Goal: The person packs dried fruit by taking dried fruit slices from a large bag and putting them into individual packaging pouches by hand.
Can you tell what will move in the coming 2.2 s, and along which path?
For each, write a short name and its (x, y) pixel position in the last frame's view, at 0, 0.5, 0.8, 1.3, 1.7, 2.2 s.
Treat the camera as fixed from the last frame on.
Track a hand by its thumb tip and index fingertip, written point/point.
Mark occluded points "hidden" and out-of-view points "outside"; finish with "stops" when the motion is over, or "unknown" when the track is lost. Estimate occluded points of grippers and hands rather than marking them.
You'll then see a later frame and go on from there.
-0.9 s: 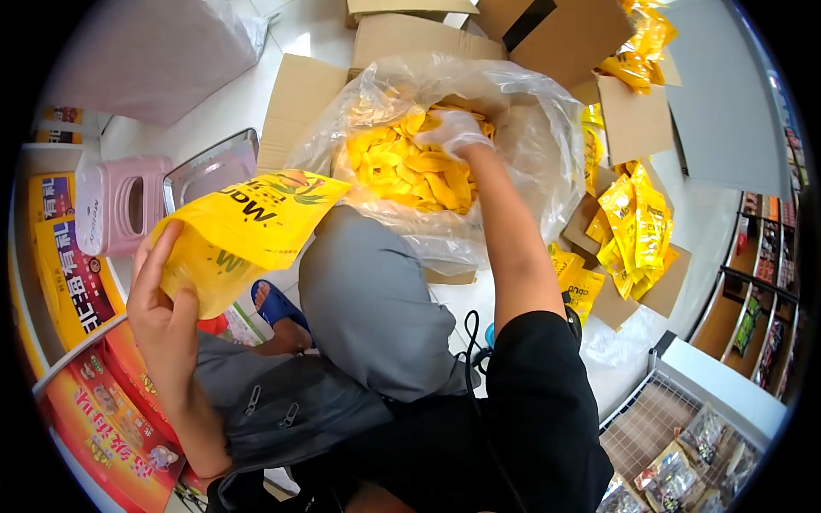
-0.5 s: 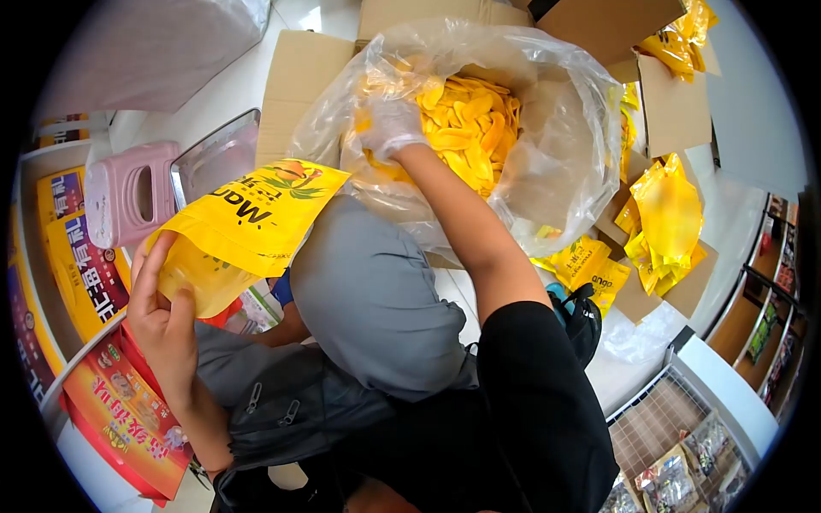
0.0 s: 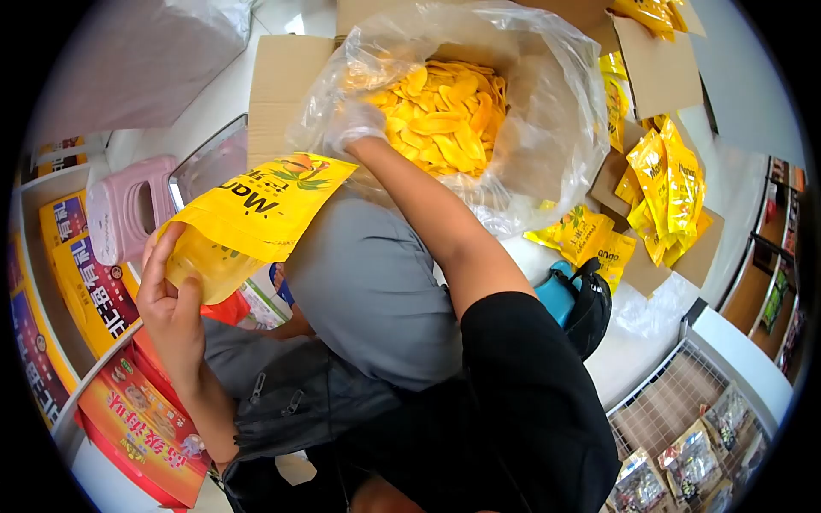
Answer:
yellow mango pouch: (250, 218) (255, 226) (235, 243) (265, 207) (258, 197) (238, 209)
handful of dried mango slices: hidden (366, 117) (433, 82) (295, 234) hidden hidden
left hand: (187, 281)/(178, 228) (195, 286)/(186, 226) (204, 285)/(197, 209) (260, 247)/(253, 155) (228, 234)/(218, 154) (199, 249)/(185, 181)
right hand: (331, 118)/(346, 110) (345, 132)/(356, 129) (403, 124)/(412, 85) (304, 242)/(274, 213) (427, 119)/(438, 81) (443, 167)/(451, 143)

